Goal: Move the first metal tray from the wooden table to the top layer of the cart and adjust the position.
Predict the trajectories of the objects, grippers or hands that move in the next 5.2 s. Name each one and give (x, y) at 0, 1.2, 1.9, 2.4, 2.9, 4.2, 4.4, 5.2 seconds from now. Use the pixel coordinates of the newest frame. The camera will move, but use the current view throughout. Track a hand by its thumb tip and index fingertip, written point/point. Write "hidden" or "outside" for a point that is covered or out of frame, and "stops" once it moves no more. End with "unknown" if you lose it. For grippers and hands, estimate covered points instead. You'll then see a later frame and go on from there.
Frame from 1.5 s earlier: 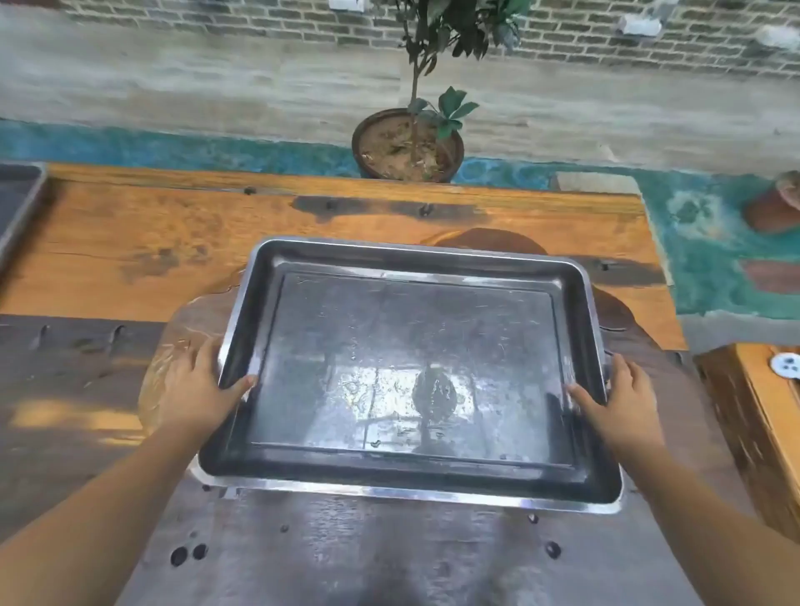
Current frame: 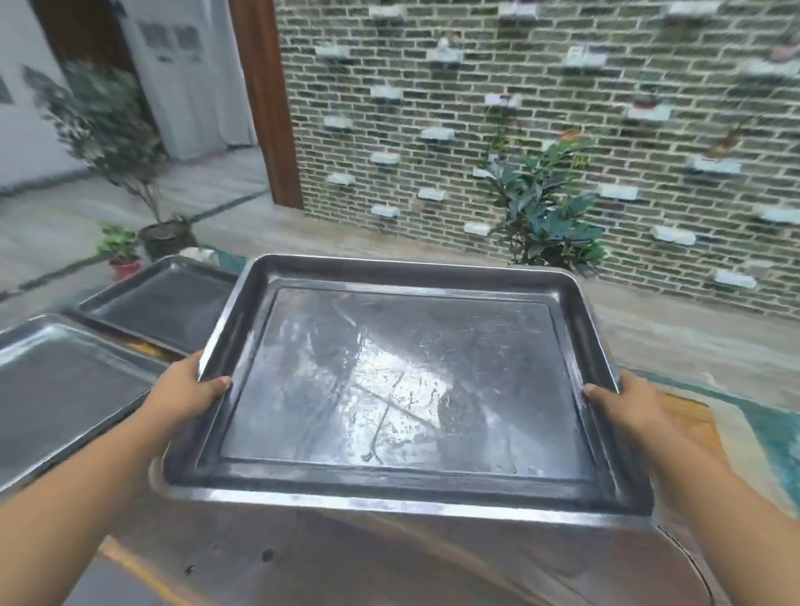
dark metal tray: (406, 381) outside outside outside outside hidden hidden hidden
right hand: (584, 389)/(596, 392) outside outside outside outside unknown

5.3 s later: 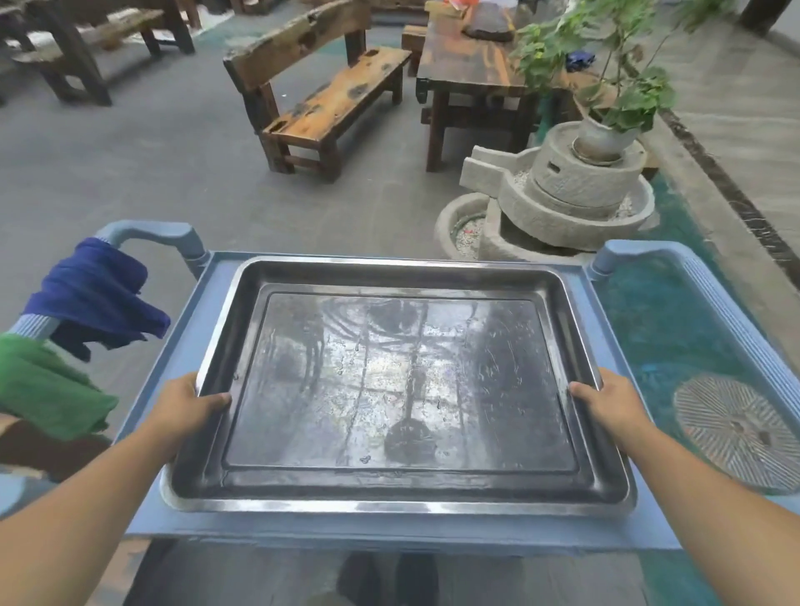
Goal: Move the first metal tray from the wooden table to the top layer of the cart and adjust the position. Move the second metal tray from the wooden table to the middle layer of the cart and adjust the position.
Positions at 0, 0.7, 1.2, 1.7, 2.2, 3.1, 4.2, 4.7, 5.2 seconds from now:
dark metal tray: (400, 381) (396, 373) (390, 364) (391, 366) (385, 371) (387, 384) (459, 422) hidden hidden
left hand: (228, 396)/(220, 391) (235, 390)/(218, 375) (350, 450)/(332, 393) (356, 494)/(341, 418) (377, 488)/(343, 423) (382, 500)/(345, 435) outside unknown
right hand: (571, 387)/(581, 390) (561, 375)/(580, 373) (458, 455)/(478, 401) (447, 495)/(469, 423) (461, 473)/(466, 401) (467, 479)/(467, 404) outside unknown

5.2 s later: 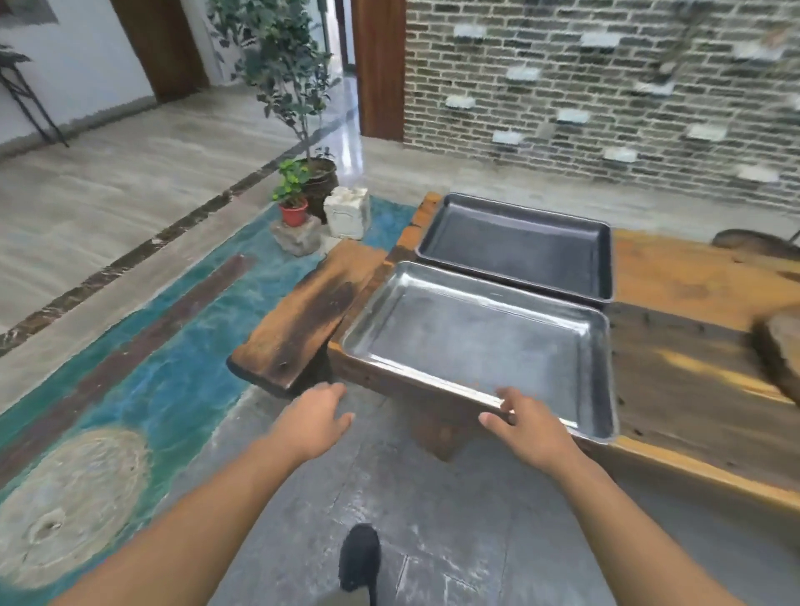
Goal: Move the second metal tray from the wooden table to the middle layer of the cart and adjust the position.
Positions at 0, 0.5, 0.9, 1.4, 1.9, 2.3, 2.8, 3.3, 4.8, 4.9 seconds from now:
shiny steel tray: (481, 347) (481, 347) (481, 347) (481, 347) (476, 347) (473, 360) (474, 359) (487, 304) (209, 266) (158, 288)
left hand: (353, 413)/(346, 393) (424, 340)/(420, 326) (434, 325)/(428, 313) (438, 319)/(429, 313) (392, 303)/(373, 279) (382, 322)/(357, 308) (376, 320)/(363, 317) (378, 270)/(376, 261) (33, 352)/(21, 341) outside
right hand: (480, 416)/(494, 396) (505, 375)/(525, 371) (528, 361)/(546, 360) (542, 355)/(555, 353) (581, 369)/(612, 357) (590, 389)/(625, 390) (593, 390)/(614, 388) (620, 327)/(628, 321) (341, 212)/(336, 205) (294, 218)/(290, 212)

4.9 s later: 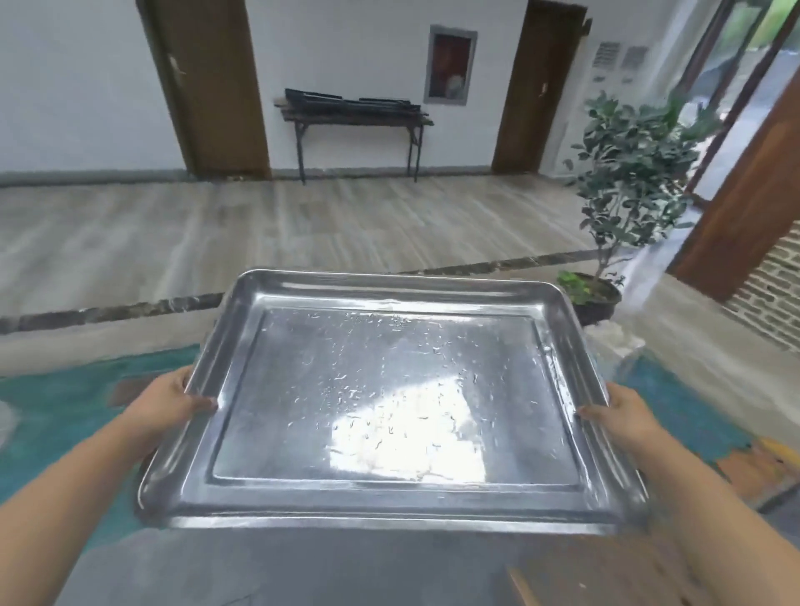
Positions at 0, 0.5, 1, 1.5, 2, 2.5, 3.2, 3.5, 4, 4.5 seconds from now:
shiny steel tray: (398, 397) (125, 447) outside outside outside outside outside outside outside outside
left hand: (214, 409)/(215, 391) outside outside unknown
right hand: (581, 415)/(580, 402) (315, 348)/(308, 336) (106, 374)/(96, 355) outside outside outside outside outside outside outside

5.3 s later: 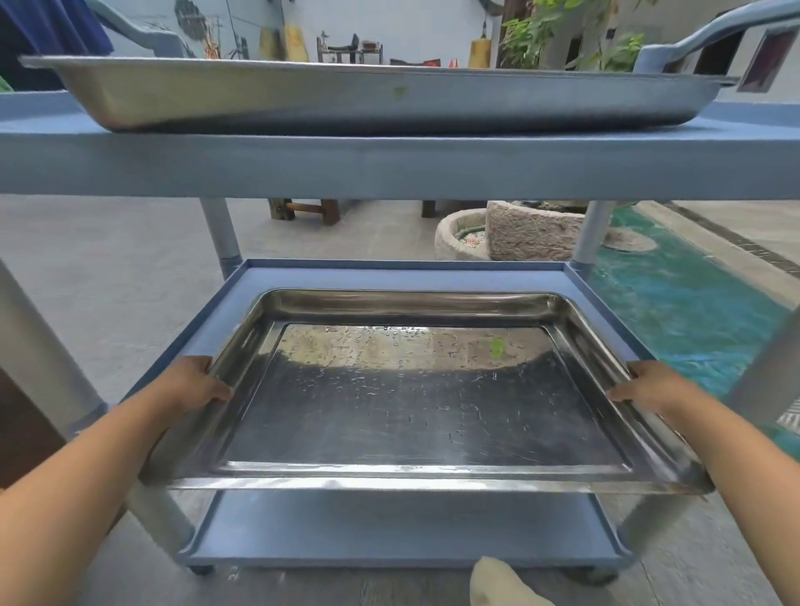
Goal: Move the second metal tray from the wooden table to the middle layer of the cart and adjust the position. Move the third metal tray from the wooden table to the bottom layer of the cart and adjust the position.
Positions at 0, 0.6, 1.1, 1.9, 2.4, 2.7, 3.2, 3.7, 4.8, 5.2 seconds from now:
shiny steel tray: (419, 387) (409, 396) (401, 398) (404, 350) (390, 344) (388, 340) (385, 335) (393, 315) hidden hidden
left hand: (230, 395)/(221, 387) (306, 420)/(304, 394) (309, 498)/(299, 454) (334, 424)/(308, 399) (350, 422)/(319, 393) (362, 415)/(322, 397) (366, 412)/(328, 400) (372, 400)/(327, 392) unknown
right hand: (610, 396)/(631, 370) (537, 442)/(531, 380) (521, 491)/(514, 453) (495, 419)/(500, 396) (497, 391)/(501, 370) (496, 382)/(507, 366) (498, 374)/(505, 359) (499, 373)/(513, 357) unknown

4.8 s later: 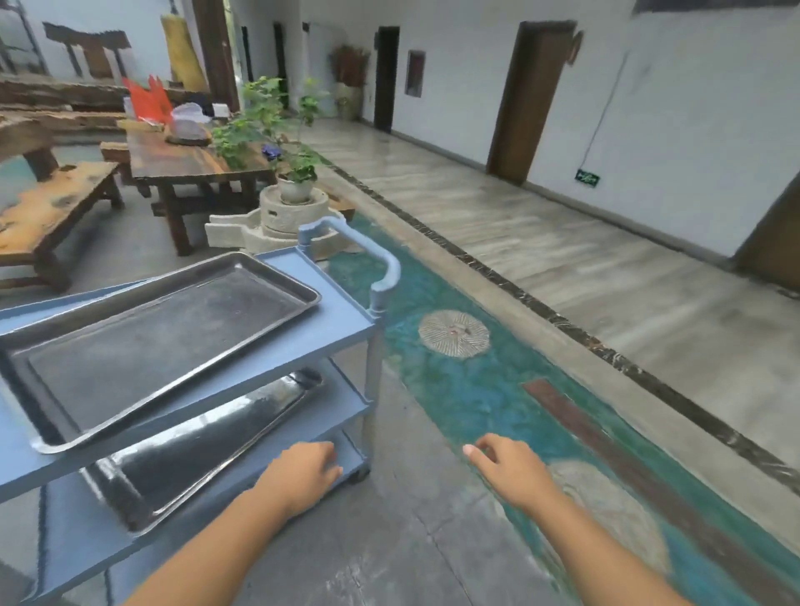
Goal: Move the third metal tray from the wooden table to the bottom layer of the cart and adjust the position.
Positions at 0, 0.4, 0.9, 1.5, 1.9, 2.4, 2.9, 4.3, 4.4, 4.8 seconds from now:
left hand: (338, 466)/(327, 468) (584, 574)/(565, 545) outside unknown
right hand: (466, 444)/(475, 448) outside unknown

